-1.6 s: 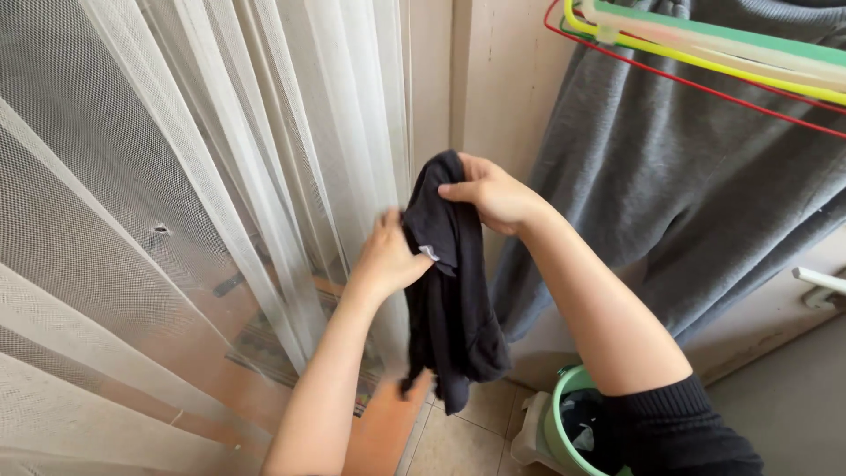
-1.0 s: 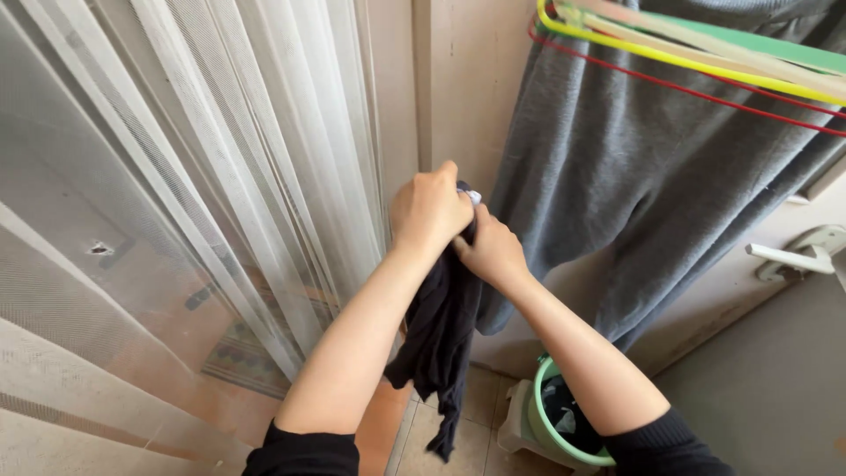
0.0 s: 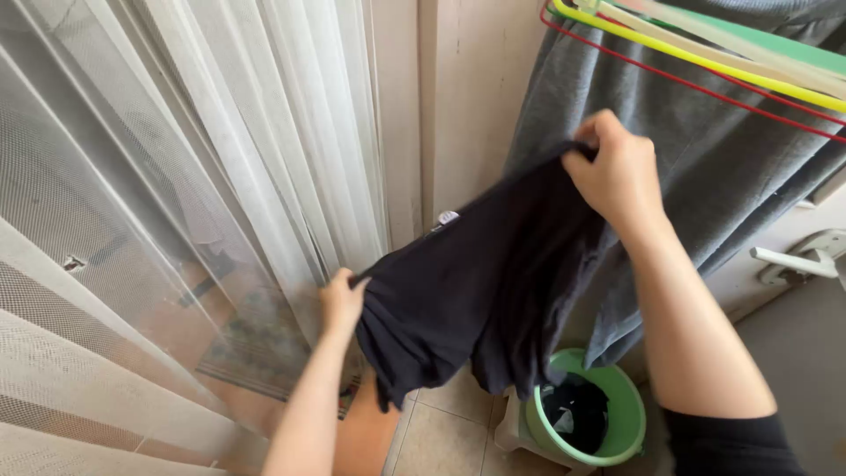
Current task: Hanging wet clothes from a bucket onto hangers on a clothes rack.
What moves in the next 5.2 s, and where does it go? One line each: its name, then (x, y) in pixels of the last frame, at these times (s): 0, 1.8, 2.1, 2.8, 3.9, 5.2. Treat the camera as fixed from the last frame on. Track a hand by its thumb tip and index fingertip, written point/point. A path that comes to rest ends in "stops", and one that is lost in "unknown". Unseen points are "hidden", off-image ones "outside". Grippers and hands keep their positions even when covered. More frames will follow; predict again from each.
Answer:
black cardigan: (482, 284) (506, 311) (509, 302) (475, 237) (522, 246) (357, 322)
yellow plastic hanger: (701, 61) (701, 61) (701, 61) outside outside (448, 81)
bunch of colored hangers: (714, 46) (714, 46) outside outside outside hidden
left hand: (364, 276)/(351, 270) (523, 191)/(540, 174) (529, 137)/(543, 125) (708, 39)/outside outside (325, 164)/(311, 183)
right hand: (572, 150)/(585, 135) outside outside outside outside unknown

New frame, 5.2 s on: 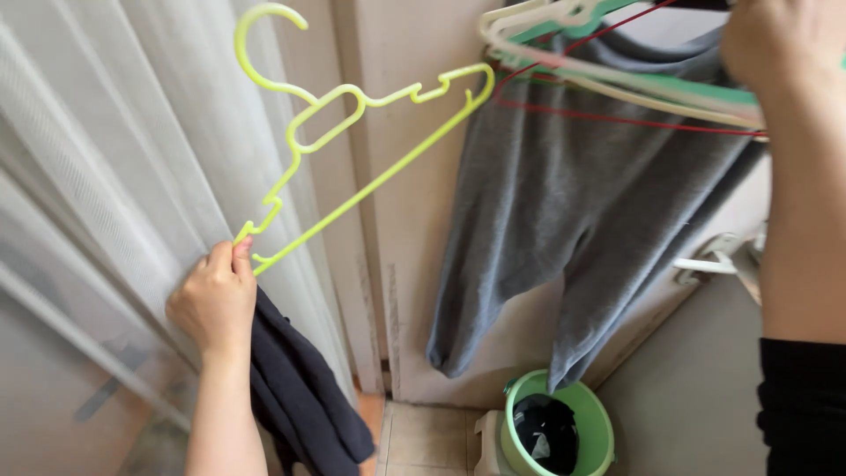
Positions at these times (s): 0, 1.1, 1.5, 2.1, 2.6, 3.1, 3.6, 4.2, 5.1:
black cardigan: (301, 390) (383, 396) (418, 389) (433, 402) (469, 405) (472, 399) (461, 384) (475, 369) (468, 357)
yellow plastic hanger: (350, 152) (495, 286) (458, 328) (502, 308) (522, 335) (516, 314) (525, 295) (461, 232) (462, 299)
left hand: (246, 239)/(234, 259) (363, 285)/(350, 278) (440, 289)/(428, 289) (340, 362)/(335, 349) (388, 295)/(378, 305) (470, 329)/(452, 324) (465, 319)/(434, 313) (415, 267)/(387, 276) (418, 312)/(371, 307)

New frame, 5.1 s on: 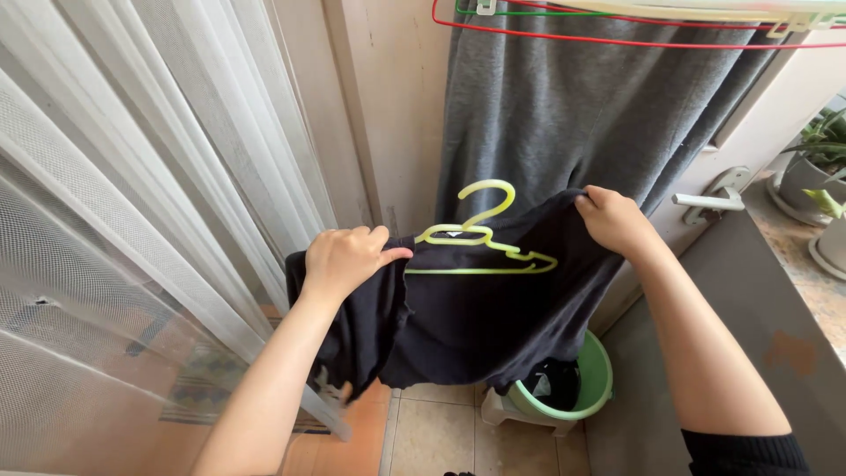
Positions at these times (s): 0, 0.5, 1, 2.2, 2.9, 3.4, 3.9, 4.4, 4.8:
black cardigan: (463, 304) (462, 308) (469, 281) (494, 259) (480, 272) (489, 253) (475, 273) stops
yellow plastic hanger: (456, 245) (460, 215) (473, 193) (608, 148) (478, 134) (449, 117) (484, 134) (486, 135) (452, 131)
left hand: (412, 258)/(365, 253) (418, 237)/(376, 239) (423, 207)/(406, 200) (318, 191)/(317, 193) (394, 173)/(365, 166) (370, 170)/(338, 176) (396, 178)/(363, 185) (397, 176)/(364, 182) (367, 174)/(335, 182)
right hand: (577, 198)/(582, 200) (543, 227)/(551, 223) (549, 208)/(548, 191) (667, 185)/(669, 169) (625, 207)/(641, 187) (702, 185)/(702, 186) (567, 161)/(574, 133) (579, 111)/(593, 117) (667, 145)/(630, 168)

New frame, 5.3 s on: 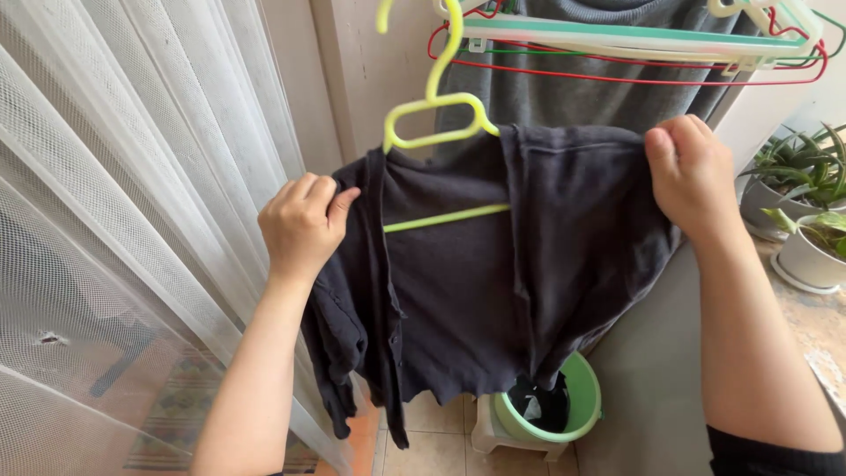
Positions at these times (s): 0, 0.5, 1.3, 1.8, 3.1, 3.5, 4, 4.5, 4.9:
black cardigan: (476, 264) (475, 271) (522, 270) (554, 310) (634, 407) (569, 318) (567, 276) (564, 278) (591, 225)
yellow plastic hanger: (436, 135) (483, 137) (592, 133) (614, 185) (689, 274) (619, 203) (622, 164) (596, 164) outside
bunch of colored hangers: (628, 40) (628, 40) (628, 40) (628, 40) (639, 17) (663, 26) (655, 33) (674, 42) (674, 42)
left hand: (360, 190)/(331, 201) (392, 177)/(362, 178) (354, 163)/(354, 184) (439, 14)/(426, 8) (467, 40)/(476, 34) (468, 58)/(473, 49) (449, 30)/(466, 44) outside outside
right hand: (666, 127)/(669, 147) (568, 181)/(590, 162) (669, 181)/(693, 176) (707, 222)/(737, 216) (747, 383)/(685, 334) (507, 247)/(559, 234) (498, 197)/(556, 192) (483, 204)/(536, 193) (473, 128)/(493, 114)

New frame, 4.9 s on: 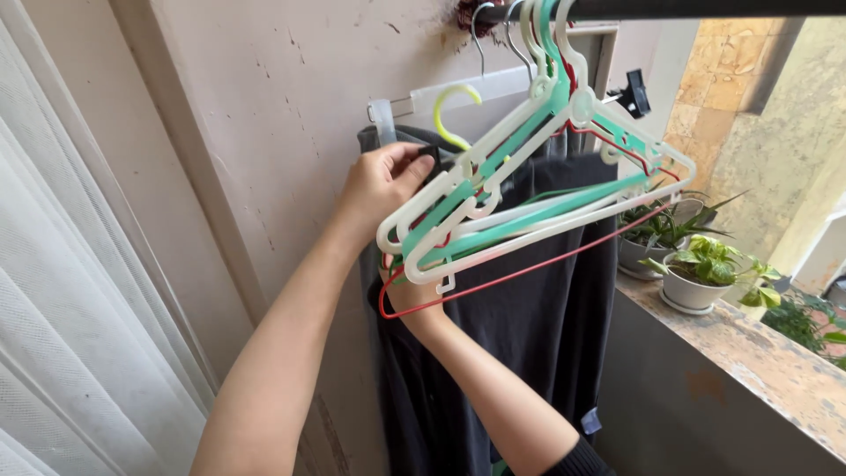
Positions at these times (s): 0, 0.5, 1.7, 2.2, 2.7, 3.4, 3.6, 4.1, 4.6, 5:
black cardigan: (522, 317) (528, 283) (474, 286) stops
yellow plastic hanger: (456, 126) (507, 86) hidden hidden hidden hidden hidden hidden hidden hidden
bunch of colored hangers: (535, 178) (535, 178) hidden hidden hidden hidden hidden hidden hidden (414, 245)
gray printed T-shirt: hidden hidden hidden hidden hidden hidden hidden outside outside (528, 473)
left hand: (429, 159)/(433, 157) (425, 167)/(425, 167) (357, 259)/(361, 260) (470, 324)/(469, 324) (536, 436)/(534, 436) outside outside outside (538, 452)/(533, 457) (470, 408)/(455, 403)
right hand: (392, 271)/(406, 254) (369, 252)/(374, 243) unknown

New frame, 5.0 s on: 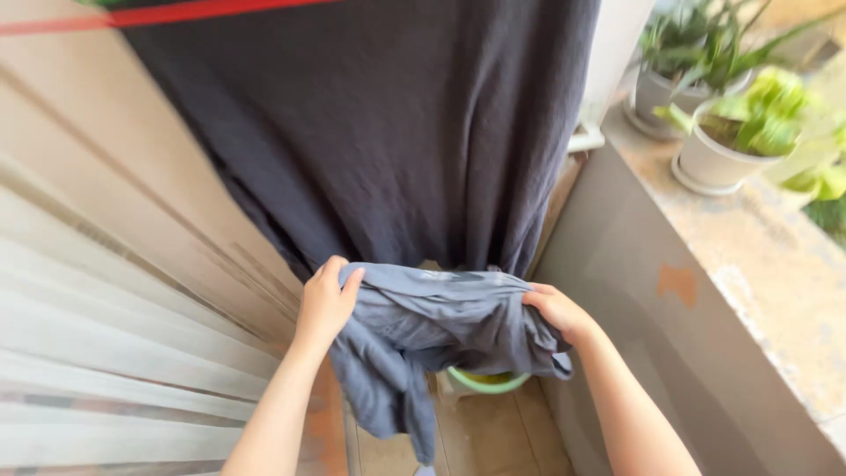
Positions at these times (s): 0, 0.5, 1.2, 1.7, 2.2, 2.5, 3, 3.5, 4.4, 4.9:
bunch of colored hangers: (198, 13) (198, 13) (198, 13) (198, 13) (198, 13) (198, 13) (198, 13) (198, 13) outside outside
gray printed T-shirt: (430, 331) (348, 373) (212, 398) (167, 389) (172, 365) (178, 358) (167, 338) (258, 404) (129, 422) (68, 389)
left hand: (363, 269)/(348, 262) (248, 311)/(248, 307) (107, 307)/(40, 259) (85, 314)/(109, 302) (106, 264)/(100, 261) outside outside (111, 393)/(138, 375) outside outside
right hand: (516, 297)/(502, 293) (372, 338)/(363, 302) (133, 266)/(150, 266) (111, 213)/(102, 202) (60, 237)/(54, 204) (288, 219)/(292, 219) (263, 181)/(251, 176) (362, 291)/(351, 283) unknown

